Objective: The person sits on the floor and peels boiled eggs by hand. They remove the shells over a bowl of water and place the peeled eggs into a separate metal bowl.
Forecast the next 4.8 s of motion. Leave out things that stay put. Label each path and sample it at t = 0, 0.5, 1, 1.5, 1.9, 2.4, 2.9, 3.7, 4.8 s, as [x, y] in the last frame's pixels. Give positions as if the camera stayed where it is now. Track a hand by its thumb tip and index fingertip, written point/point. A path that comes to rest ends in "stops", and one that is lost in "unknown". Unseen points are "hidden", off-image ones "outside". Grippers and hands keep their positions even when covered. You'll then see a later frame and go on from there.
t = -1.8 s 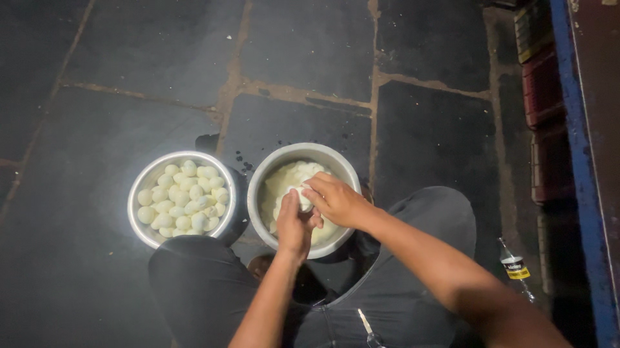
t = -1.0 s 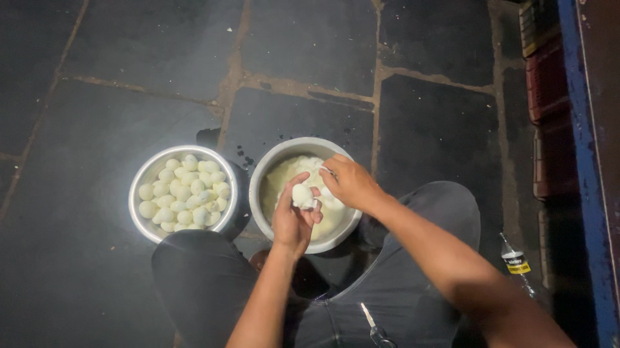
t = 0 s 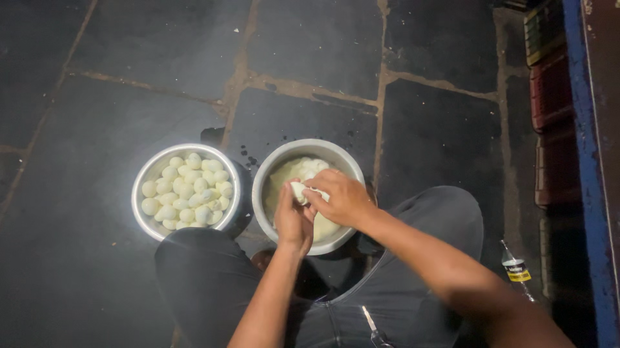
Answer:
left hand: [285, 186]/[298, 180] [295, 187]/[307, 179] [309, 188]/[308, 172] [308, 200]/[303, 178] [322, 195]/[310, 172] [323, 198]/[307, 171] [323, 199]/[309, 171] [320, 197]/[310, 173] [299, 187]/[309, 176]
right hand: [309, 192]/[310, 186] [331, 172]/[331, 167] [318, 184]/[320, 182] [333, 172]/[336, 166] [321, 186]/[313, 180] [322, 186]/[320, 177] [322, 191]/[316, 177] [323, 184]/[326, 174] [319, 189]/[321, 179]

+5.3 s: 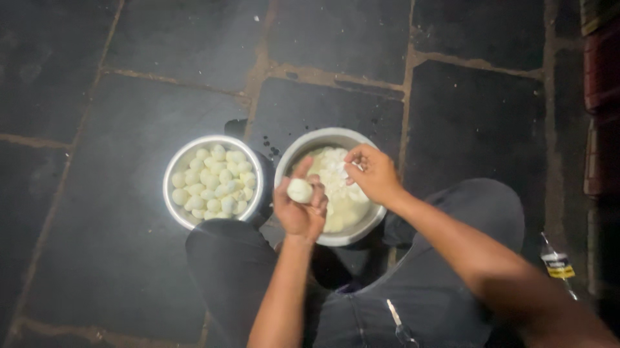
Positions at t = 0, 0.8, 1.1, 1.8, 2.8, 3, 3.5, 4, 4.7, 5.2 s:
white boiled egg: [300, 190] [156, 194] [181, 200] hidden hidden hidden hidden hidden hidden hidden
left hand: [282, 178]/[309, 158] [144, 187]/[152, 182] [183, 199]/[178, 193] [164, 156]/[146, 147] [297, 171]/[317, 183] [292, 173]/[323, 180] [315, 181]/[320, 169] [310, 177]/[309, 175] [316, 180]/[315, 172] [315, 179]/[313, 175]
right hand: [345, 166]/[346, 160] [342, 199]/[349, 187] [345, 202]/[349, 191] [328, 229]/[330, 226] [320, 218]/[308, 182] [314, 211]/[311, 188] [318, 197]/[324, 174] [321, 186]/[316, 179] [328, 183]/[324, 177] [329, 185]/[324, 176]

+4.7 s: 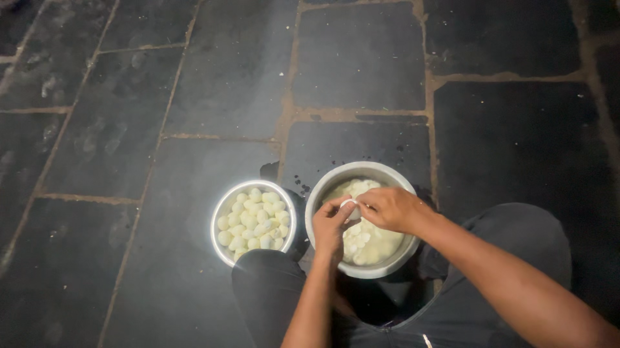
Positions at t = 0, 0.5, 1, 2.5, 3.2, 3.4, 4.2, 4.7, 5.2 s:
white boiled egg: [351, 209] [352, 207] [357, 208] [360, 197] [356, 197] stops
left hand: [351, 204]/[350, 198] [350, 204]/[348, 200] [352, 206]/[352, 200] [353, 204]/[349, 197] [356, 204]/[356, 193] [356, 203]/[359, 190] [362, 208]/[350, 188] [367, 208]/[354, 190] [350, 206]/[346, 189]
right hand: [361, 206]/[357, 200] [362, 207]/[357, 199] [365, 204]/[362, 199] [371, 188]/[365, 178] [364, 187]/[363, 188] [367, 184]/[364, 187] [366, 188]/[362, 183] [363, 192]/[359, 187] [367, 186]/[362, 181]

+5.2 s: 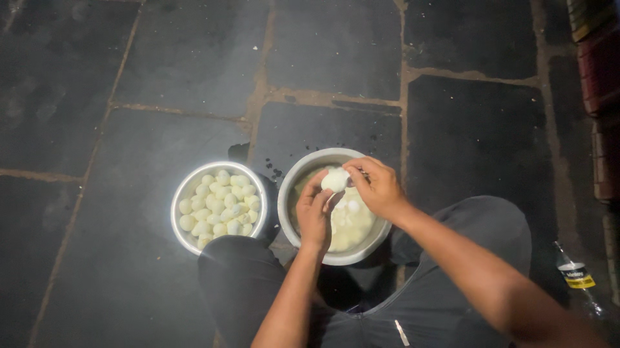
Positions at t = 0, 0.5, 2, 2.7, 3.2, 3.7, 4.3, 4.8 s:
white boiled egg: [335, 181] [339, 182] [344, 186] hidden hidden [323, 178] [253, 178] hidden
white boiled egg: hidden hidden hidden hidden hidden hidden [330, 209] [312, 195]
left hand: [329, 191]/[326, 173] [341, 194]/[332, 174] [331, 190]/[333, 178] [349, 217]/[348, 217] [326, 206]/[325, 205] [330, 214]/[326, 215] [331, 214]/[325, 211] [312, 188]/[312, 191]
right hand: [350, 170]/[344, 165] [349, 174]/[346, 168] [350, 168]/[344, 181] [359, 212]/[360, 212] [360, 211]/[361, 210] [320, 169]/[315, 174] [258, 165]/[251, 166] [314, 188]/[308, 183]

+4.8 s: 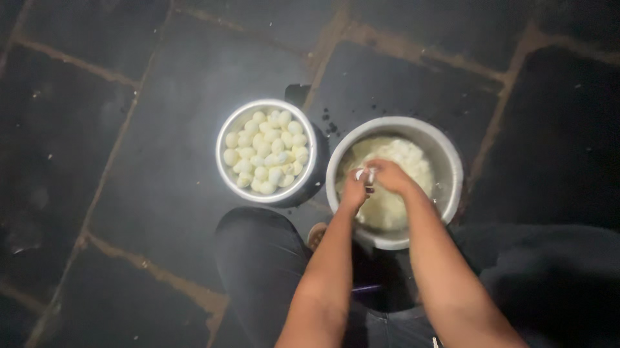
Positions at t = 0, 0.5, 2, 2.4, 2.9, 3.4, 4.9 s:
white boiled egg: [364, 176] hidden [413, 235] [402, 228] [405, 231] [409, 226] [416, 218]
left hand: [367, 169]/[365, 171] [384, 197]/[385, 186] [406, 244]/[418, 220] [402, 227]/[410, 216] [406, 227]/[410, 215] [400, 223]/[403, 212] [405, 229]/[397, 209]
right hand: [369, 171]/[363, 163] [390, 239]/[400, 230] [406, 247]/[417, 223] [404, 242]/[406, 219] [418, 230]/[415, 215] [424, 231]/[422, 217] [435, 217]/[428, 199]

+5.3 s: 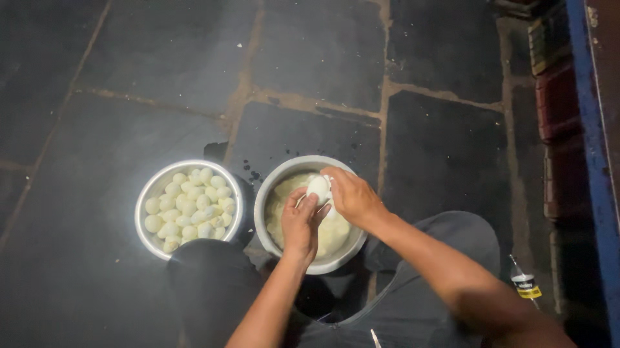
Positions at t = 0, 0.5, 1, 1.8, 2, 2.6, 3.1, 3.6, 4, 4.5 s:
white boiled egg: [319, 189] [315, 187] [318, 186] [323, 188] [322, 188] [314, 193] [317, 189] [315, 188] [282, 189] hidden
left hand: [313, 196]/[308, 189] [316, 196]/[307, 180] [314, 195]/[315, 179] [325, 199]/[318, 182] [320, 197]/[320, 179] [319, 206]/[313, 179] [326, 200]/[314, 180] [318, 194]/[306, 182] [259, 184]/[289, 173] [217, 188]/[249, 170]
right hand: [333, 181]/[325, 171] [327, 184]/[322, 178] [331, 183]/[327, 179] [332, 181]/[330, 177] [334, 180]/[332, 175] [354, 160]/[349, 163] [332, 186]/[328, 181] [337, 180]/[333, 173] [327, 201]/[323, 189] [333, 209]/[328, 199]

